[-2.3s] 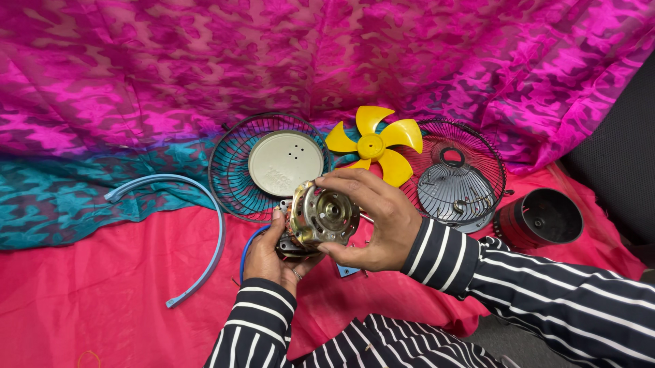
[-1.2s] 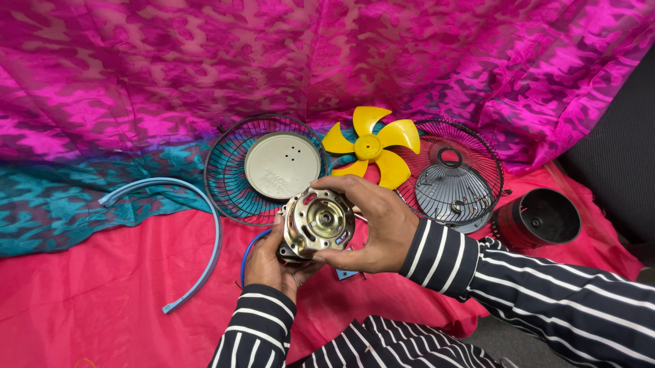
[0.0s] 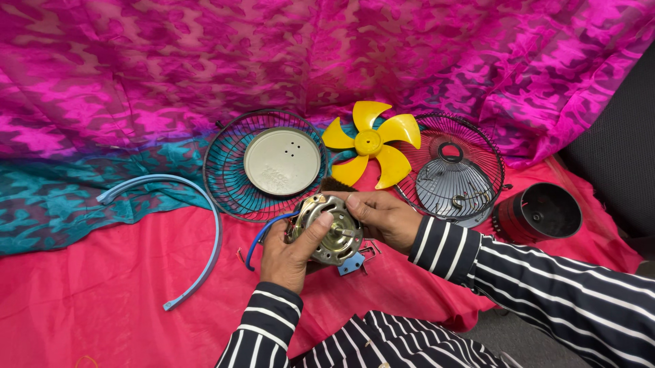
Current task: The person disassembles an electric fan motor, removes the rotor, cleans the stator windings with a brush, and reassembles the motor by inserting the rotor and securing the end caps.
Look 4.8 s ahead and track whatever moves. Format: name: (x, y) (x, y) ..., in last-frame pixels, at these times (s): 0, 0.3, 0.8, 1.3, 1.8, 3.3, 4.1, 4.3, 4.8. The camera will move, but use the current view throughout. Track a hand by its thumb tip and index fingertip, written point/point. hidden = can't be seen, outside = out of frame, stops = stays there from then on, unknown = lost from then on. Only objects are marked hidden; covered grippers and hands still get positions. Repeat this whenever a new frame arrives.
motor stator and rotor with blue cable: (318, 229) (319, 232) (316, 233) (264, 255) (269, 253) (318, 238) (316, 245) stops
brass-coloured motor end cap: (333, 230) (331, 233) (322, 230) (266, 248) (270, 247) (321, 235) (317, 241) stops
small metal screw: hidden hidden hidden hidden (375, 242) (347, 217) stops
left hand: (325, 218)/(329, 211) (322, 221)/(322, 215) (309, 214)/(301, 214) (256, 236)/(263, 242) (258, 236)/(267, 238) (316, 222)/(316, 217) (301, 210)/(311, 222) (305, 210)/(310, 220) (299, 206)/(314, 215)
right hand: (353, 197)/(322, 199) (347, 204)/(324, 199) (333, 211)/(312, 212) (388, 220)/(388, 219) (374, 245)/(374, 239) (349, 213)/(362, 225) (344, 215)/(357, 230) (344, 217)/(359, 231) (352, 217)/(366, 231)

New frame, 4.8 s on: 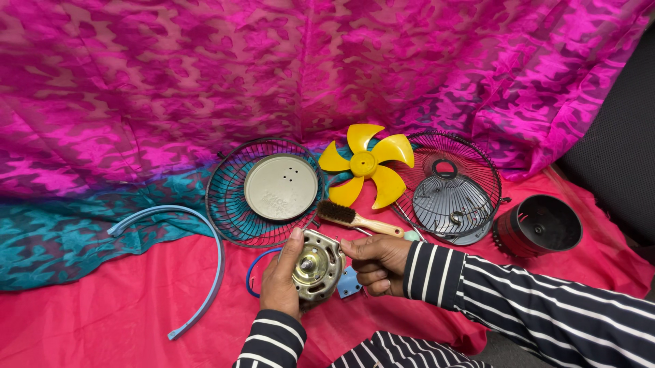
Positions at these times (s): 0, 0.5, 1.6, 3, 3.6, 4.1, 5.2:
motor stator and rotor with blue cable: (310, 269) (304, 261) (263, 281) (306, 254) (317, 245) (322, 239) (314, 244)
brass-coloured motor end cap: (310, 265) (304, 257) (276, 283) (320, 257) (324, 258) (332, 252) (305, 231)
brass-coloured motor end cap: hidden hidden (252, 276) (293, 246) (310, 229) (315, 224) (323, 258)
left hand: (292, 233)/(309, 241) (284, 230)/(311, 241) (273, 264)/(249, 271) (303, 261)/(294, 241) (323, 273)/(286, 228) (330, 258)/(337, 219) (316, 281)/(298, 231)
right hand: (345, 241)/(360, 254) (334, 233)/(352, 247) (369, 237)/(369, 232) (331, 226)/(311, 239) (339, 210)/(301, 214) (344, 205)/(312, 219) (336, 267)/(313, 214)

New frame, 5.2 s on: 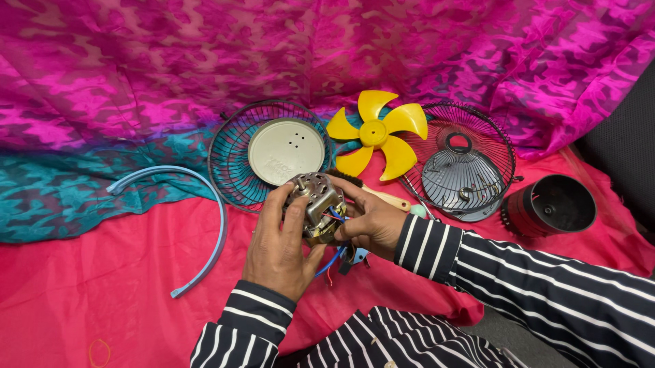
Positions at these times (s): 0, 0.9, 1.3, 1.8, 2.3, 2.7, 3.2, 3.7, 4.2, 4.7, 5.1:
motor stator and rotor with blue cable: (320, 211) (313, 207) (306, 214) (294, 210) (333, 206) (338, 213) (334, 208) (303, 189) (332, 190) (327, 193) (327, 187)
brass-coloured motor end cap: (312, 196) (299, 193) (292, 202) (285, 206) (322, 196) (345, 226) (331, 225) (308, 207) (343, 204) (337, 204) (337, 199)
brass-coloured motor end cap: (330, 225) (328, 212) (320, 219) (305, 210) (348, 206) (346, 198) (351, 155) (365, 245) (379, 246) (380, 242) (382, 234)
left hand: (321, 248)/(306, 195) (328, 227)/(285, 182) (326, 230)/(284, 200) (281, 218)/(273, 196) (322, 205)/(310, 184) (338, 203)/(322, 187) (313, 205)/(324, 198) (275, 191)/(293, 184) (319, 186)/(315, 182) (312, 189)/(304, 195) (313, 180)/(302, 183)
right hand: (342, 235)/(320, 180) (361, 197)/(328, 184) (344, 227)/(333, 235) (345, 179)/(327, 195) (358, 171)/(338, 185) (345, 183)/(343, 186) (367, 134)/(358, 143) (326, 208)/(342, 204) (327, 208)/(341, 222) (328, 212)/(342, 225) (330, 204)/(341, 216)

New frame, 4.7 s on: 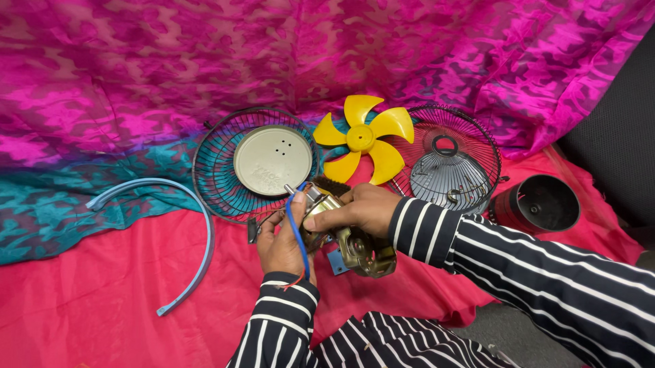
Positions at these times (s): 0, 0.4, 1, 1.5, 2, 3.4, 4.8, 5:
motor stator and rotor with blue cable: (311, 202) (310, 197) (313, 199) (307, 202) (306, 201) (291, 198) (306, 224) (309, 227)
brass-coloured motor end cap: (322, 214) (322, 208) (319, 216) (315, 225) (325, 224) (323, 228) (323, 196) (322, 199)
brass-coloured motor end cap: (366, 250) (368, 243) (377, 241) (377, 247) (377, 260) (384, 257) (386, 244) (378, 251)
left hand: (296, 199)/(289, 205) (296, 190)/(286, 193) (293, 192)/(287, 197) (283, 196)/(280, 206) (296, 194)/(279, 200) (276, 190)/(268, 197) (305, 222)/(279, 171) (312, 225)/(294, 178)
right hand: (312, 223)/(328, 234) (313, 215)/(327, 225) (310, 220)/(345, 229) (311, 220)/(339, 239) (313, 244)/(344, 231) (318, 229)/(334, 240) (343, 230)/(304, 172) (343, 230)/(312, 172)

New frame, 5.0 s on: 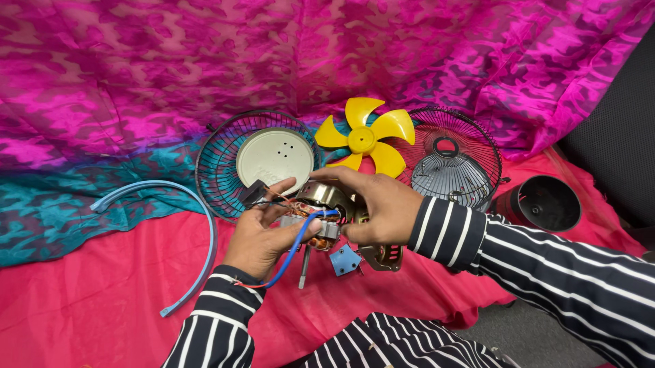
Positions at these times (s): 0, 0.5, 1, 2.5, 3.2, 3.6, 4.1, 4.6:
motor stator and rotor with blue cable: (311, 228) (313, 233) (316, 229) (329, 231) (326, 237) (327, 224) (325, 210) (330, 239)
brass-coloured motor end cap: (324, 199) (333, 210) (334, 202) (346, 191) (341, 206) (339, 207) (330, 191) hidden
brass-coloured motor end cap: (381, 251) (394, 239) (397, 248) (405, 233) (408, 241) (400, 248) (391, 266) (398, 280)
left hand: (314, 226)/(296, 180) (316, 231)/(313, 195) (321, 231)/(302, 173) (331, 228)/(292, 156) (330, 235)/(305, 170) (327, 220)/(321, 187) (315, 196)/(311, 183) (285, 215)/(307, 231)
right hand: (346, 231)/(314, 173) (339, 199)/(329, 194) (342, 187)/(328, 187) (361, 163)/(357, 199) (348, 190)/(336, 204) (342, 186)/(334, 211) (334, 241)/(331, 180) (348, 235)/(340, 228)

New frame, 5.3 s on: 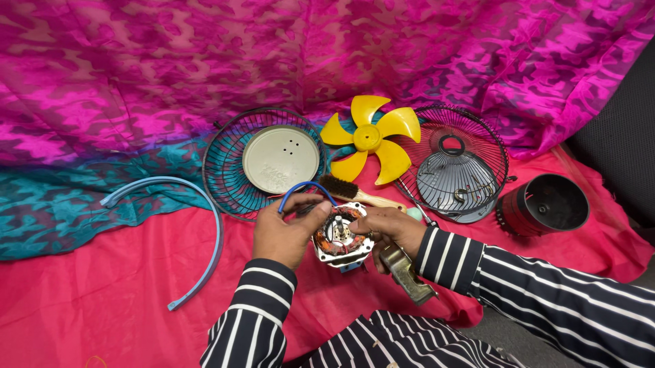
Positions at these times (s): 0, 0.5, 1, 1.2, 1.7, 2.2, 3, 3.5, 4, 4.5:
motor stator and rotor with blue cable: (342, 233) (348, 211) (336, 225) (343, 227) (343, 252) (346, 239) (310, 222) (302, 220) (308, 221) (308, 215)
brass-coloured motor end cap: hidden (344, 237) hidden hidden hidden (351, 269) (301, 247) (294, 246) (310, 234) hidden
brass-coloured motor end cap: (406, 273) (411, 258) (405, 263) (413, 262) (422, 267) (419, 259) (389, 226) (355, 184) (338, 190) (329, 184)
left hand: (326, 205)/(322, 201) (299, 209)/(299, 196) (321, 210)/(328, 212) (315, 208)/(322, 205) (319, 214)/(321, 215) (303, 230)/(312, 227) (288, 210)/(300, 214) (288, 208)/(276, 215) (297, 199)/(283, 203) (297, 197)/(288, 193)
right hand: (355, 224)/(348, 231) (365, 207)/(353, 211) (351, 208)/(333, 215) (360, 210)/(337, 215) (358, 236)/(331, 225) (357, 215)/(337, 223) (370, 170)/(358, 211) (361, 163)/(345, 165) (326, 225)/(339, 175) (334, 224)/(347, 188)

